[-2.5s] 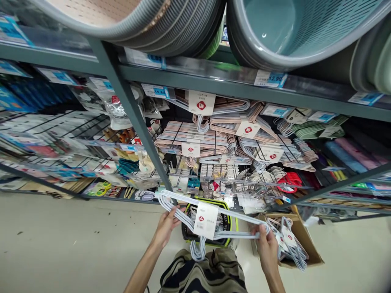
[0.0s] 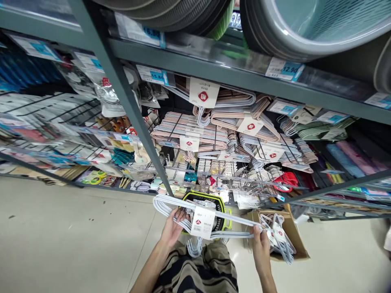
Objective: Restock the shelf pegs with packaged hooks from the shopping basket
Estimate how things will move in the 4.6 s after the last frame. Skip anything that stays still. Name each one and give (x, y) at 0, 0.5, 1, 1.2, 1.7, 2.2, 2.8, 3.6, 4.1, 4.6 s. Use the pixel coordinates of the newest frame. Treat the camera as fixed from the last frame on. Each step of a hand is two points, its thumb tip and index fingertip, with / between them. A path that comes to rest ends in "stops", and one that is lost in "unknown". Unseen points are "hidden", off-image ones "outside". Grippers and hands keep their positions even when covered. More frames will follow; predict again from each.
pack of white clothes hangers with paper label: (203, 222) (206, 188) (198, 169) (196, 162) (194, 159) (195, 155) (193, 155) (191, 151) (191, 148) (195, 150)
left hand: (180, 208)/(176, 217) (185, 173)/(185, 175) (177, 156)/(180, 160) (176, 153)/(178, 156) (174, 150)/(174, 152) (179, 146)/(178, 148) (176, 147)/(174, 149) (172, 141)/(173, 144) unknown

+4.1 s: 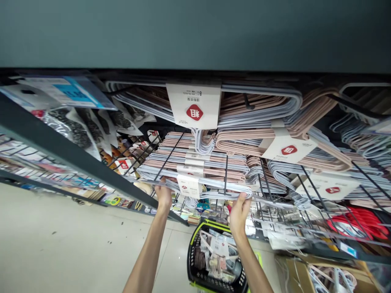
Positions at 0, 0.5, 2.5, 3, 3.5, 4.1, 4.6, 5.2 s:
pack of white clothes hangers with paper label: (189, 186) (200, 183) (192, 180) (191, 180) (190, 185) (192, 200) (200, 261) outside

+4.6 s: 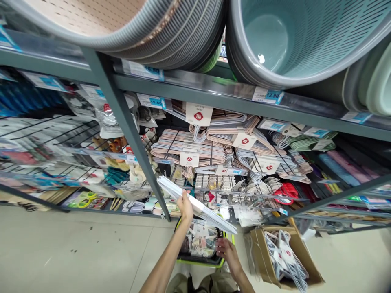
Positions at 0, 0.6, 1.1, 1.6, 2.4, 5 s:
pack of white clothes hangers with paper label: (196, 205) (200, 247) (223, 246) (246, 234) (238, 208) (245, 259)
left hand: (185, 192)/(190, 195) (185, 236)/(191, 237) (206, 253)/(208, 251) (242, 246)/(238, 246) (233, 218)/(228, 216) (240, 287)/(240, 288)
right hand: (224, 237)/(218, 240) (243, 246)/(236, 251) (257, 234)/(252, 229) (271, 230)/(266, 228) (261, 207)/(258, 208) (249, 187)/(243, 182)

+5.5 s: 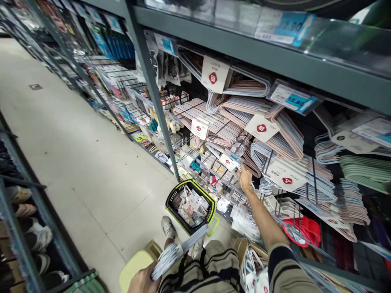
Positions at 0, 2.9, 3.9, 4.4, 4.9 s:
pack of white clothes hangers with paper label: (177, 253) (124, 192) (127, 199) (125, 209) (132, 205)
pack of white clothes hangers with paper label: (229, 161) (150, 189) (100, 223) (108, 219) (132, 219)
left hand: (158, 273)/(160, 275) (107, 203)/(103, 203) (105, 206)/(106, 199) (120, 216)/(115, 212) (116, 211)/(111, 208)
right hand: (240, 170)/(240, 167) (157, 201)/(162, 202) (129, 210)/(142, 214) (130, 211)/(141, 215) (156, 214)/(165, 219)

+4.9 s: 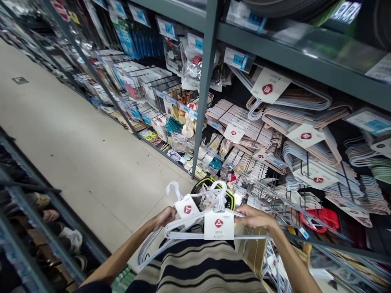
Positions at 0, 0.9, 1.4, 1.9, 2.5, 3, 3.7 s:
pack of white clothes hangers with paper label: (186, 209) (174, 214) (178, 211) (188, 208) (214, 200) (255, 189) (264, 170)
pack of white clothes hangers with paper label: (219, 225) (220, 182) (222, 186) (214, 198) stops
left hand: (175, 215)/(169, 213) (166, 217)/(165, 224) (172, 213)/(169, 217) (180, 214)/(179, 214) (206, 203)/(206, 204) (248, 179)/(251, 177) (258, 161)/(256, 160)
right hand: (235, 220)/(237, 223) (230, 195)/(230, 196) (230, 199)/(231, 204) (216, 207)/(216, 207) (223, 202)/(222, 194) (266, 194)/(265, 198) (277, 175)/(275, 177)

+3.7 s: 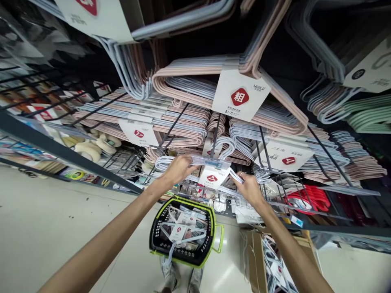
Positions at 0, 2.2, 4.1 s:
pack of white clothes hangers with paper label: (213, 177) (210, 159) (213, 159)
pack of white clothes hangers with paper label: (178, 232) (178, 232) (167, 230)
left hand: (198, 165)/(197, 164) (195, 155)/(191, 146) outside
right hand: (231, 177)/(233, 180) (230, 162)/(234, 152) (180, 243)/(180, 250)

